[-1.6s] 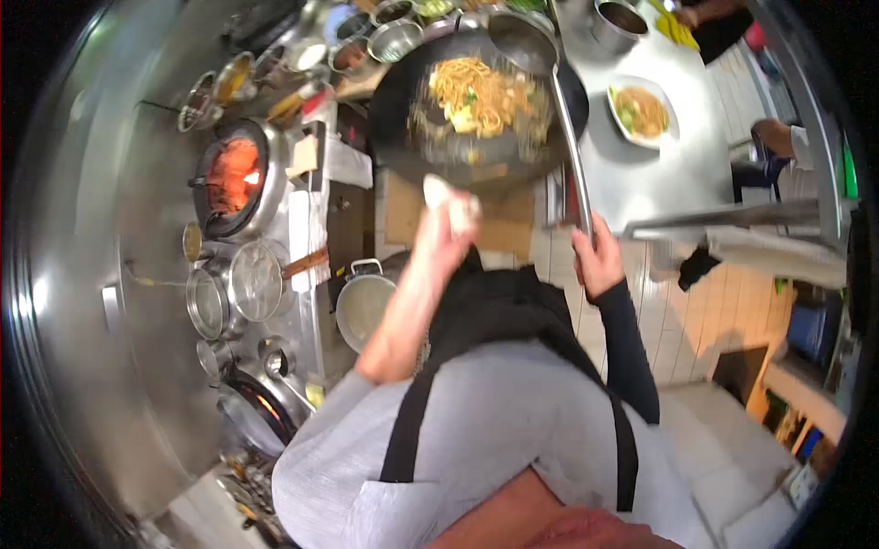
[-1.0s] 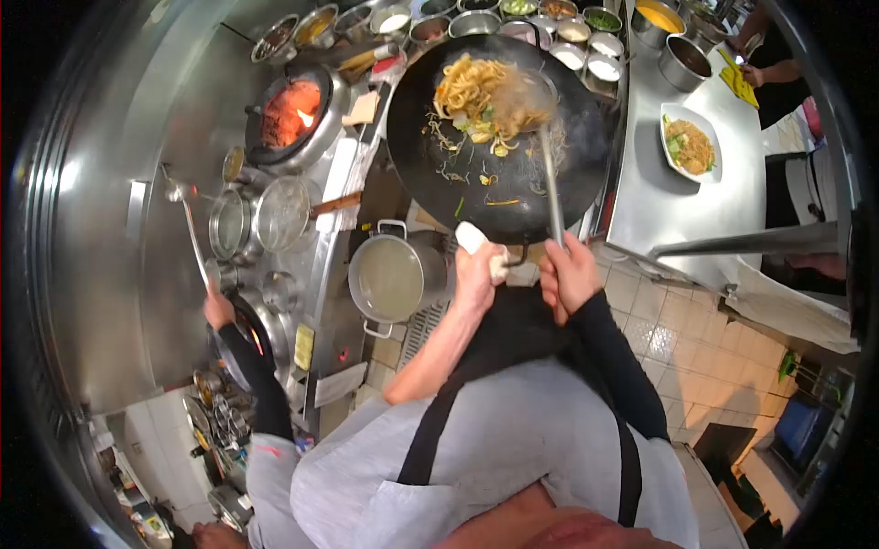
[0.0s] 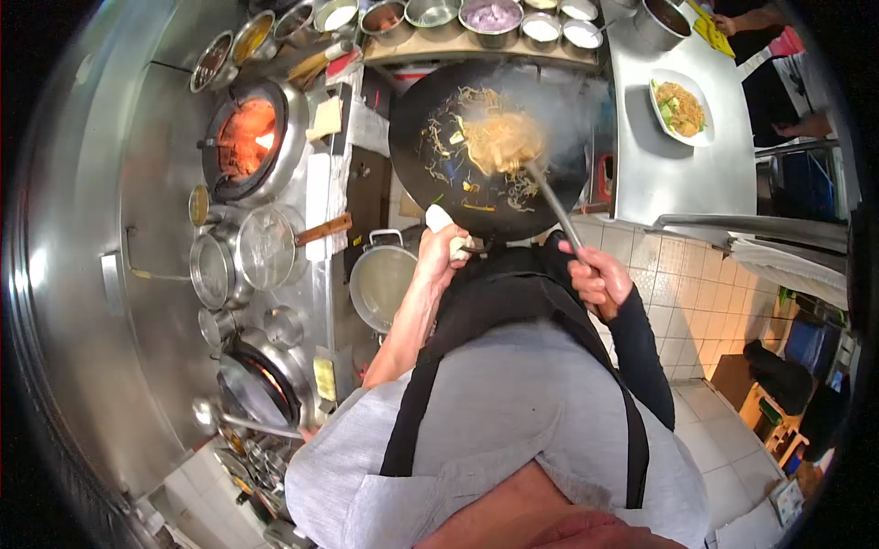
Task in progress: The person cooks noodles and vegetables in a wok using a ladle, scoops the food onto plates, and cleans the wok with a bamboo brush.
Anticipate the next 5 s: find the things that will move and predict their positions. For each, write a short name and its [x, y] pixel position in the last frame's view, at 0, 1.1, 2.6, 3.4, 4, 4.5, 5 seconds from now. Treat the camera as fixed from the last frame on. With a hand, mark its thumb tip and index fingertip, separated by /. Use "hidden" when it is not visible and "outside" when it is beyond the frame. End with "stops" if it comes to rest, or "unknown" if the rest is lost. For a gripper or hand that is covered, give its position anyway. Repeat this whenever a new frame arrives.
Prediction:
large black wok: [489, 148] [575, 98] [600, 96] [591, 98] [586, 100] [590, 99] [565, 98]
long steel ladle with wooden grip: [548, 196] [641, 158] [756, 176] [737, 141] [754, 159] [651, 132] [647, 190]
folded white cloth: [448, 231] [508, 169] [531, 158] [526, 169] [514, 165] [518, 164] [489, 171]
stir-fried noodles and vegetables: [499, 140] [602, 89] [603, 90] [596, 90] [590, 91] [594, 89] [575, 91]
left hand: [462, 230]/[462, 233] [523, 173]/[522, 177] [545, 162]/[543, 168] [542, 172]/[540, 177] [528, 169]/[526, 174] [535, 171]/[532, 176] [505, 173]/[504, 178]
right hand: [588, 249]/[569, 245] [664, 233]/[647, 220] [763, 266]/[746, 233] [718, 178]/[715, 176] [723, 206]/[722, 194] [637, 209]/[649, 192] [686, 284]/[687, 246]

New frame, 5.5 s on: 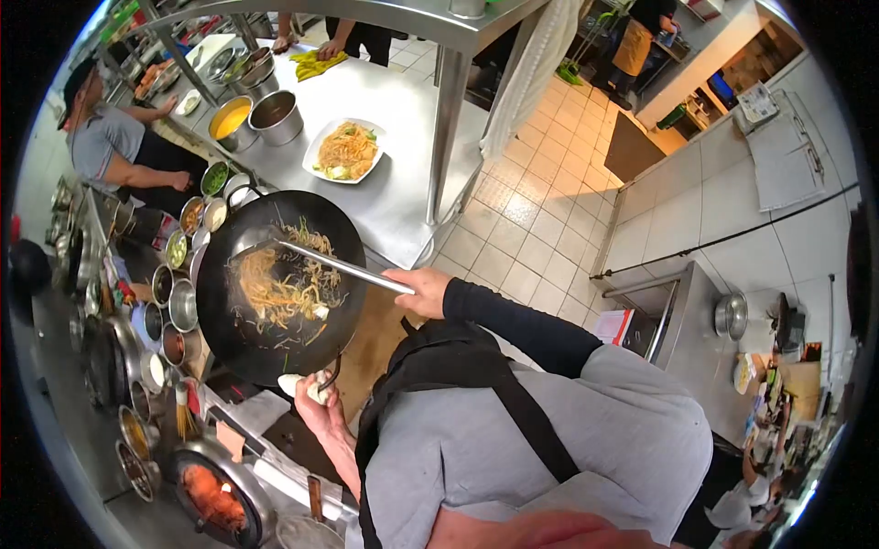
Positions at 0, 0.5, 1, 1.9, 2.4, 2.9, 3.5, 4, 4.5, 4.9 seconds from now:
large black wok: [280, 287] [273, 300] [269, 309] [269, 312] [267, 310] [266, 313] [261, 314] [258, 313] stops
long steel ladle with wooden grip: [327, 261] [346, 250] [347, 301] [326, 299] [325, 294] [318, 282] [305, 279] [305, 276] [336, 242] [310, 271]
folded white cloth: [302, 386] [301, 383] [300, 390] [301, 393] [299, 392] [297, 392] [295, 394] [291, 392] stops
stir-fried noodles and vegetables: [283, 285] [265, 298] [252, 301] [261, 307] [268, 313] [272, 320] [262, 316] [259, 312] [245, 303] [247, 303]
left hand: [307, 375]/[312, 375] [311, 374]/[313, 375] [309, 382]/[312, 382] [310, 386]/[311, 385] [306, 383]/[309, 383] [305, 384]/[308, 385] [302, 386]/[305, 385] [298, 384]/[302, 385] stops
right hand: [401, 299]/[385, 274] [415, 301]/[409, 278] [444, 305]/[423, 286] [408, 311]/[389, 291] [412, 311]/[394, 290] [399, 298]/[383, 278] [393, 301]/[375, 280] [391, 297]/[374, 278] [420, 269]/[405, 247] [365, 296]/[353, 295]

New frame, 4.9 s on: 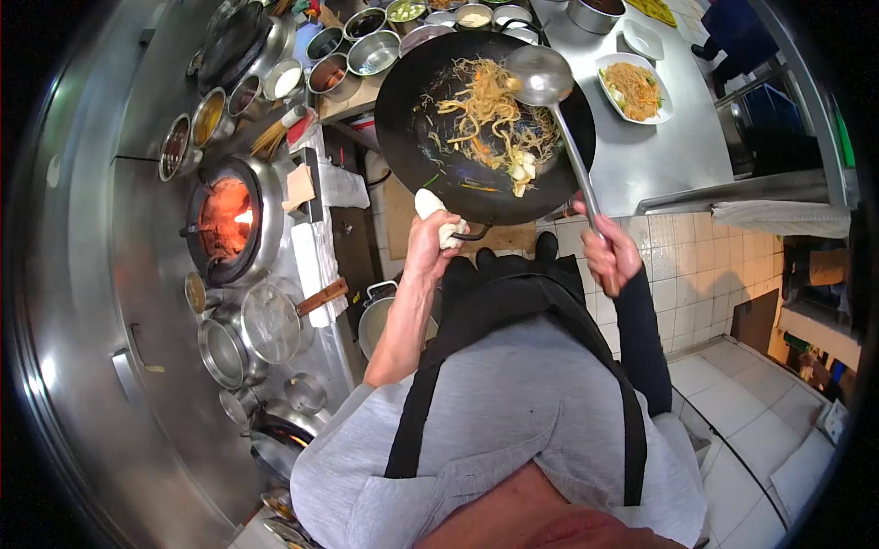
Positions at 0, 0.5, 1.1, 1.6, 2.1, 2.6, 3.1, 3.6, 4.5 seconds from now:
large black wok: [485, 128] [469, 129] [476, 134] [472, 131] [494, 91] [557, 15] outside outside outside
long steel ladle with wooden grip: [573, 154] [578, 153] [557, 126] [603, 162] [608, 171] [633, 112] [663, 105] [660, 104] outside
folded white cloth: [437, 214] [427, 217] [427, 219] [418, 209] [432, 163] [492, 63] [530, 10] outside outside
stir-fried noodles and vegetables: [492, 113] [477, 119] [465, 129] [466, 130] [480, 88] [543, 8] outside outside outside
left hand: [452, 214]/[453, 220] [444, 216]/[442, 220] [443, 220]/[443, 222] [435, 214]/[433, 213] [451, 168]/[449, 167] [510, 68]/[507, 72] [545, 17]/[542, 20] outside outside
right hand: [596, 220]/[580, 207] [601, 246]/[601, 222] [574, 209]/[574, 191] [648, 245]/[649, 216] [655, 254]/[659, 232] [667, 206]/[669, 191] [671, 182]/[681, 160] [665, 175]/[677, 153] [610, 46]/[628, 40]

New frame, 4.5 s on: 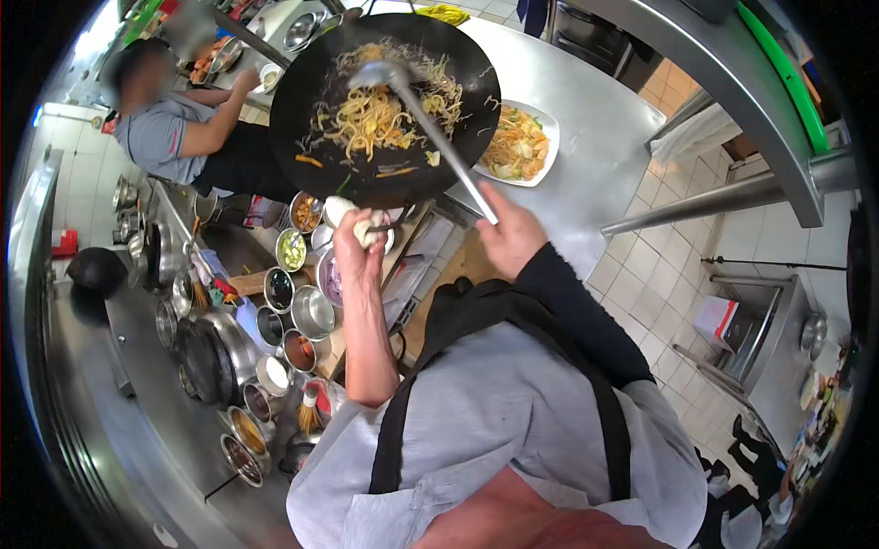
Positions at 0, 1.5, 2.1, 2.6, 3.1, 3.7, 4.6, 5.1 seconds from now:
large black wok: [385, 110] [368, 154] [379, 116] [395, 113] [396, 103] [390, 86] [391, 79] [392, 76]
long steel ladle with wooden grip: [437, 137] [416, 213] [425, 122] [403, 125] [447, 104] [484, 141] [480, 148] [491, 151]
folded white cloth: [350, 218] [339, 278] [347, 209] [337, 200] [339, 190] [335, 168] [330, 163] [332, 161]
stir-fried noodles and vegetables: [376, 113] [368, 173] [403, 111] [428, 120] [422, 109] [453, 119] [448, 113] [444, 113]
left hand: [364, 210]/[367, 212] [349, 276]/[357, 277] [361, 211]/[362, 207] [351, 200]/[355, 206] [353, 192]/[356, 194] [352, 169]/[354, 175] [349, 163]/[350, 163] [352, 164]/[349, 164]
right hand: [484, 222]/[490, 184] [480, 114]/[483, 115] [432, 191]/[436, 173] [473, 209]/[470, 175] [501, 179]/[501, 146] [539, 208]/[536, 177] [515, 212]/[517, 182] [518, 216]/[524, 188]

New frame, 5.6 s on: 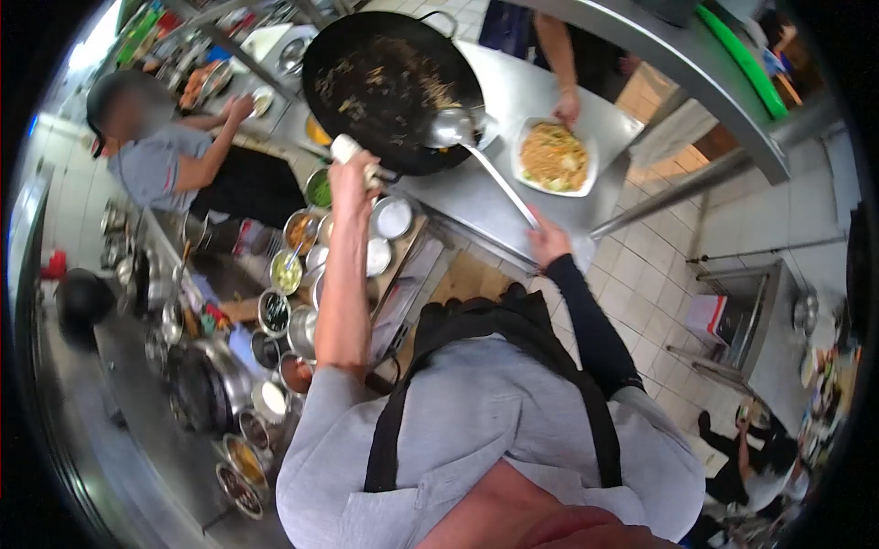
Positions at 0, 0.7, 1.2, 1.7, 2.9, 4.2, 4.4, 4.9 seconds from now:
large black wok: [393, 93] [396, 77] [382, 68] [353, 244] [338, 516] [333, 511] stops
long steel ladle with wooden grip: [492, 170] [493, 157] [520, 152] [523, 156] [282, 476] outside outside outside
folded white cloth: [352, 155] [363, 130] [355, 123] [363, 374] [376, 513] [504, 396] [506, 408] [511, 440]
left hand: [370, 157]/[369, 157] [384, 130]/[376, 130] [374, 129]/[363, 127] [368, 366]/[370, 371] [367, 515]/[368, 507] [489, 392]/[498, 389] [483, 370]/[493, 359] [496, 439]/[505, 435]
right hand: [532, 227]/[531, 203] [520, 222]/[523, 197] [537, 223]/[544, 201] [544, 211]/[543, 196] [355, 482]/[336, 474] outside outside outside

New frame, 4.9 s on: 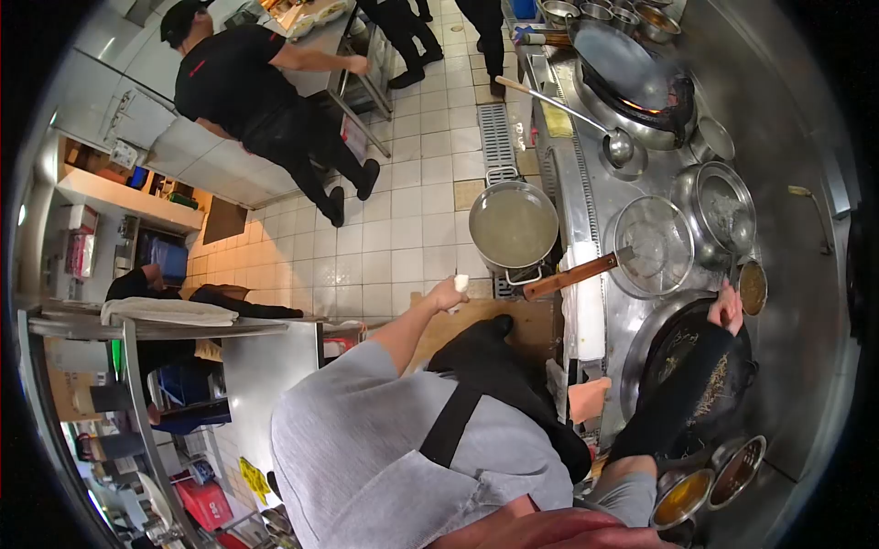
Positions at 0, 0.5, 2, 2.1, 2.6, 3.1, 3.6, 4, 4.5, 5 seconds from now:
long steel ladle with wooden grip: [729, 268] [713, 402] [718, 392] [700, 410] [624, 295] [594, 293] stops
folded white cloth: [460, 283] [432, 307] [493, 245] [530, 248] [565, 280] [604, 316] [644, 396] [650, 376] [647, 388] [602, 358]
bamboo wok brush: [605, 463] [605, 463] [605, 463] [605, 463] [605, 463] [613, 463] [669, 420] [687, 360] [691, 391] [714, 402]
left hand: [467, 300]/[462, 291] [438, 317]/[439, 308] [505, 249]/[506, 249] [537, 243]/[543, 255] [576, 285]/[573, 292] [614, 329]/[610, 326] [650, 404]/[644, 407] [652, 389]/[648, 392] [652, 404]/[647, 399] [610, 374]/[603, 371]
right hand: [738, 292]/[729, 279] [721, 424]/[714, 422] [712, 415]/[707, 415] [690, 428]/[684, 434] [585, 356]/[608, 353] [581, 468]/[599, 480] [651, 449]/[666, 442] [679, 385]/[683, 385] [685, 408]/[689, 407] [698, 416]/[703, 415]

